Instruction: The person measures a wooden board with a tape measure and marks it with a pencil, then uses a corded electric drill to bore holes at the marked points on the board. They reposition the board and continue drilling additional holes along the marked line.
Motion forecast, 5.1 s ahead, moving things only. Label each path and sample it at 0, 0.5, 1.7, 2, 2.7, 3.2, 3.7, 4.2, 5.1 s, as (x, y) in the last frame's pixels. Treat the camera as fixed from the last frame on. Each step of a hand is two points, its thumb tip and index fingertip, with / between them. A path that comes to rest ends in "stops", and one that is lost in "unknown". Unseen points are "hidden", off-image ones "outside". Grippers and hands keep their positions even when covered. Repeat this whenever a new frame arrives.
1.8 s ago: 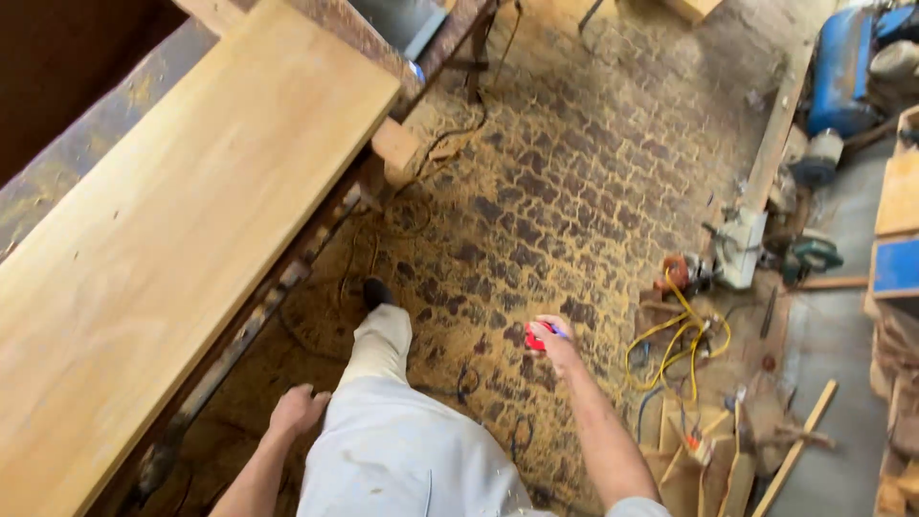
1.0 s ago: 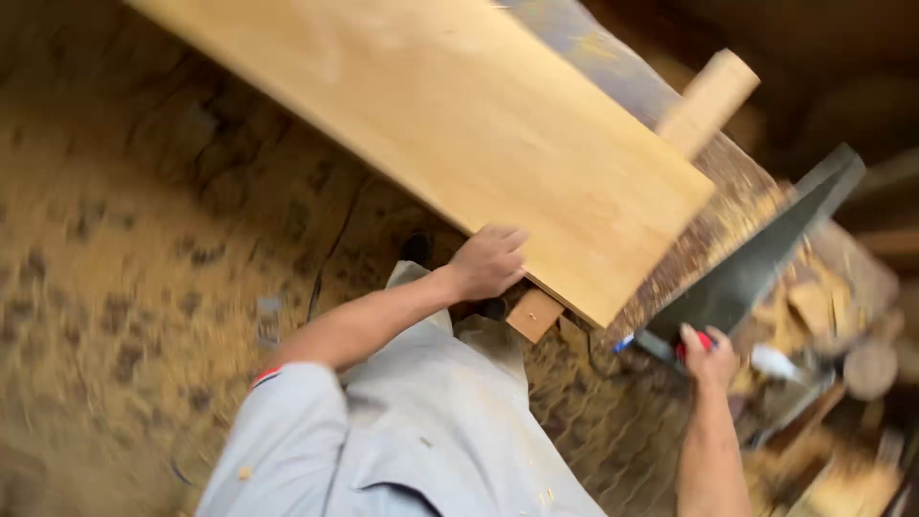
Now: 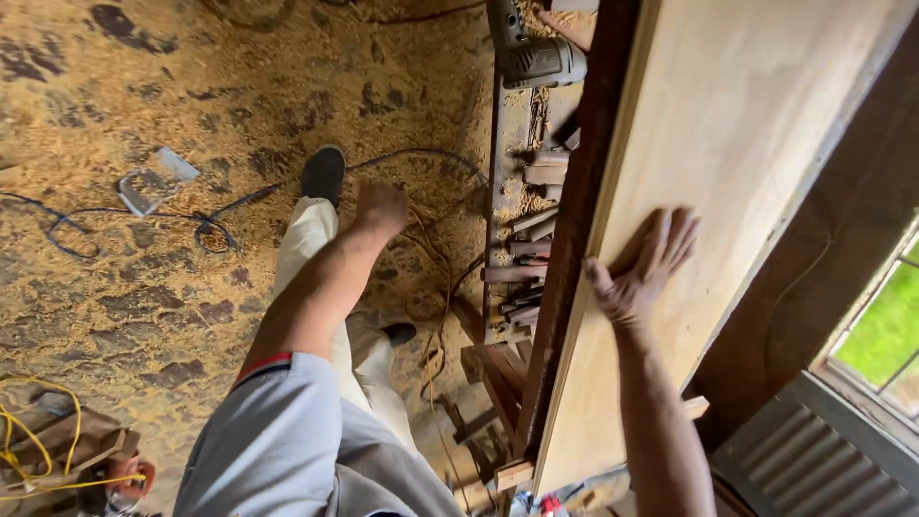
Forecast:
grey corded electric drill: (538, 60) (543, 44) (658, 502) (632, 367) (742, 318) (864, 315) (776, 313) (811, 302) (871, 324)
left hand: (398, 212)/(390, 206) (529, 98)/(540, 71) outside/(374, 415) (388, 488)/(369, 380) (622, 473)/(638, 312) (892, 431)/outside (909, 475)/outside (886, 445)/(914, 334) outside
right hand: (588, 262)/(668, 212) (585, 232)/(666, 163) (620, 280)/(576, 274) (676, 236)/(638, 236) (736, 257)/(696, 228) outside outside outside outside

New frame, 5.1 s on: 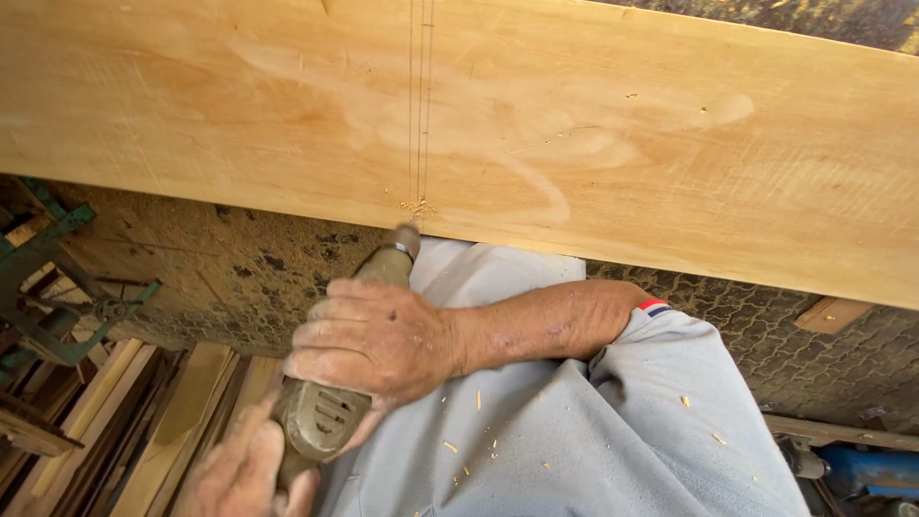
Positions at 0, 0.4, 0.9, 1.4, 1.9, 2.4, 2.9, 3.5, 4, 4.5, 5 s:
grey corded electric drill: (349, 359) (339, 289) (340, 285) (336, 280) (335, 276) (341, 268) (354, 252) (364, 246) (298, 227) (312, 163) (315, 142)
left hand: (306, 464)/(291, 403) (298, 397)/(274, 347) (297, 392)/(274, 344) (287, 383)/(267, 337) (286, 387)/(267, 337) (286, 368)/(265, 327) (311, 350)/(287, 300) (316, 342)/(305, 302) (226, 363)/(206, 279) (242, 285)/(218, 205) (243, 275)/(207, 208)
right hand: (339, 446)/(297, 359) (321, 372)/(286, 281) (321, 368)/(288, 279) (311, 364)/(283, 275) (309, 362)/(284, 267) (313, 357)/(293, 255) (330, 339)/(312, 233) (345, 333)/(331, 239) (264, 353)/(241, 208) (276, 275)/(253, 114) (287, 256)/(264, 81)

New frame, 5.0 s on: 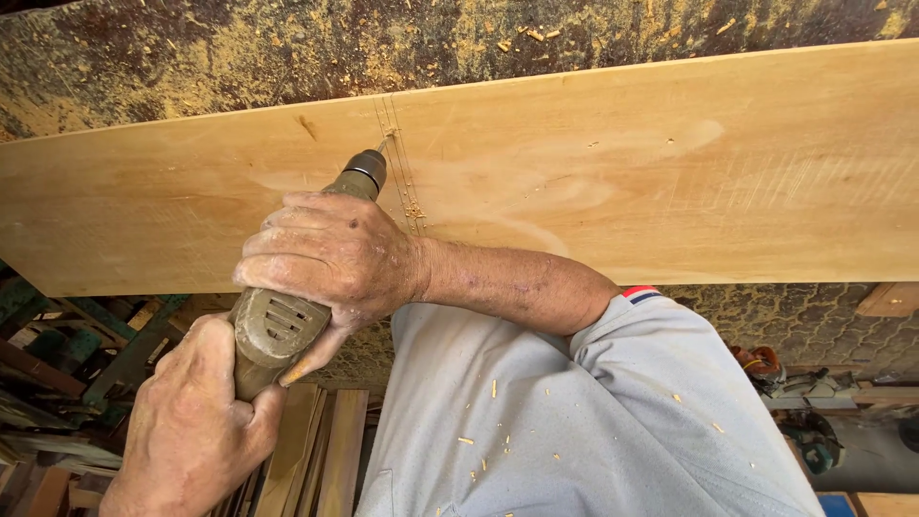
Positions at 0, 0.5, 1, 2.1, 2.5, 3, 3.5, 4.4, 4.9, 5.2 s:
grey corded electric drill: (304, 276) (317, 255) (308, 294) (439, 398) (561, 453) (772, 492) (910, 448) outside outside outside
left hand: (271, 384)/(235, 341) (288, 354)/(247, 328) (279, 386)/(240, 353) (403, 403)/(414, 363) (512, 470)/(549, 431) outside/(746, 486) (850, 486)/(855, 456) outside outside outside
right hand: (290, 381)/(243, 271) (296, 348)/(262, 244) (303, 401)/(266, 307) (491, 421)/(483, 411) (605, 452)/(620, 459) (793, 474)/(844, 486) outside outside outside outside

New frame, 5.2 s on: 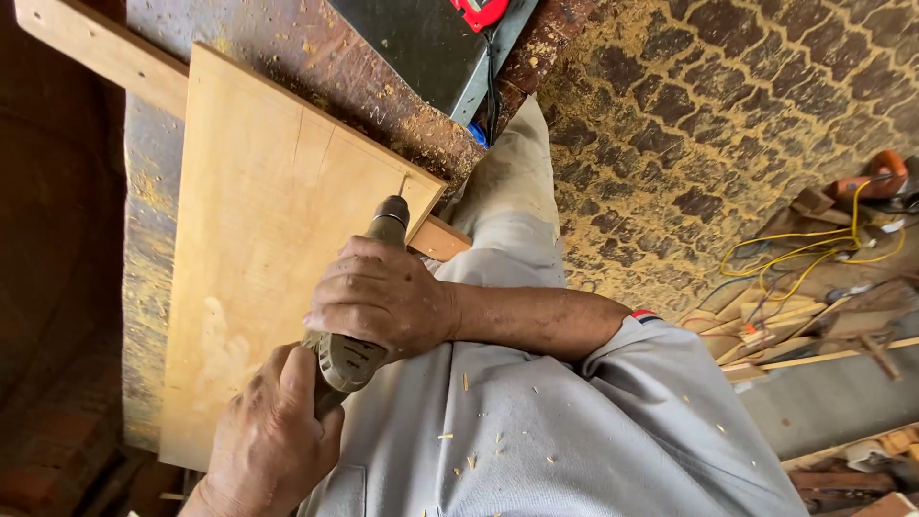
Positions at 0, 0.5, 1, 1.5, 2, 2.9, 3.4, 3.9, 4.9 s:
grey corded electric drill: (362, 316) (370, 288) (359, 339) (262, 290) (257, 277) (269, 236) (220, 317) (108, 231) (86, 199)
left hand: (334, 409)/(310, 353) (342, 382)/(321, 327) (331, 442)/(301, 368) (249, 400)/(214, 372) (243, 381)/(200, 353) (245, 336)/(211, 302) (188, 419)/(152, 373) (111, 340)/(56, 311) (75, 309)/(17, 280)
right hand: (325, 334)/(311, 314) (342, 319)/(329, 288) (328, 371)/(305, 340) (240, 358)/(179, 300) (234, 350)/(171, 276) (264, 312)/(195, 230) (173, 369)/(93, 304) (95, 319)/outside (63, 278)/outside

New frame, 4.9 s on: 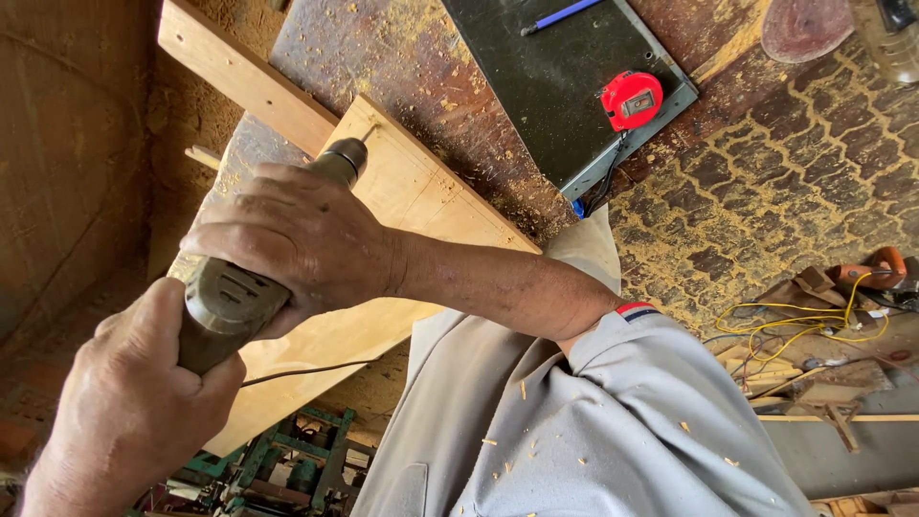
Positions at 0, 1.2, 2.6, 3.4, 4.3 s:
grey corded electric drill: (263, 258) (254, 316) outside outside outside
left hand: (229, 355)/(186, 325) (260, 416)/(209, 392) outside outside outside
right hand: (242, 336)/(193, 239) (422, 260)/(417, 246) outside outside outside/(280, 510)

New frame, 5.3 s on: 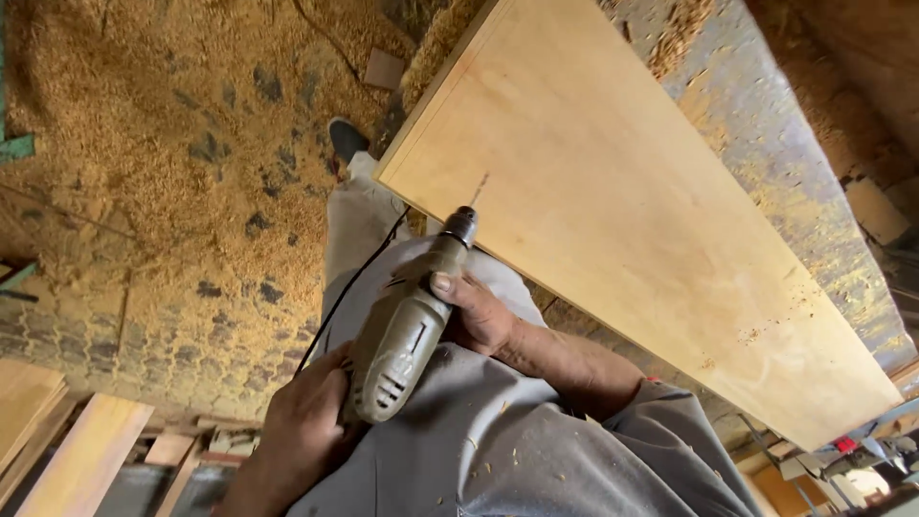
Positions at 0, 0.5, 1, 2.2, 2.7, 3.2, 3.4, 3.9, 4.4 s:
grey corded electric drill: (406, 327) (363, 347) (360, 339) (374, 301) (387, 281) (406, 250) (394, 262) (389, 198) (426, 171)
left hand: (366, 407)/(350, 369) (325, 458)/(310, 419) (336, 442)/(309, 391) (297, 418)/(278, 345) (311, 411)/(294, 327) (352, 360)/(332, 292) (338, 375)/(309, 310) (267, 461)/(211, 403) (352, 286)/(302, 230)
right hand: (438, 276)/(396, 271) (377, 283)/(352, 288) (376, 278)/(350, 284) (408, 373)/(404, 230) (433, 369)/(423, 217) (417, 344)/(417, 213) (415, 354)/(421, 220) (455, 308)/(480, 126) (446, 265)/(478, 105)

